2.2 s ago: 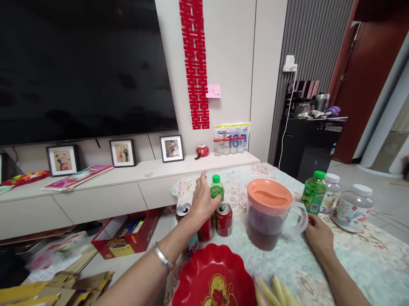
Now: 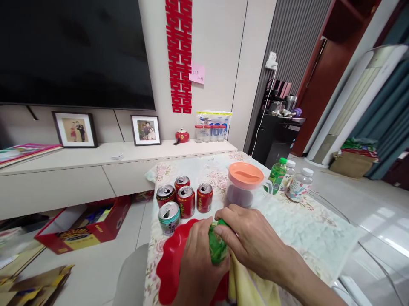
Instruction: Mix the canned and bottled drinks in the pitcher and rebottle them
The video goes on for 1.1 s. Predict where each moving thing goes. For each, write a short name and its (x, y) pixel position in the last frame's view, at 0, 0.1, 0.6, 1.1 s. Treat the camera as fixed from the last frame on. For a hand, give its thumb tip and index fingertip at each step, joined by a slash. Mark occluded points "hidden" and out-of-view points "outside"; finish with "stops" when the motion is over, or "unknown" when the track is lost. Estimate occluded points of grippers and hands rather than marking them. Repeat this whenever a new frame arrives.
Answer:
green bottle cap: (222, 224) (220, 226) (221, 225) (235, 230)
left hand: (218, 240)/(215, 221) (218, 238)/(216, 221) (218, 244)/(211, 223) (211, 243)/(204, 222)
right hand: (219, 225)/(223, 235) (221, 228)/(221, 236) (219, 228)/(222, 234) (234, 232)/(218, 235)

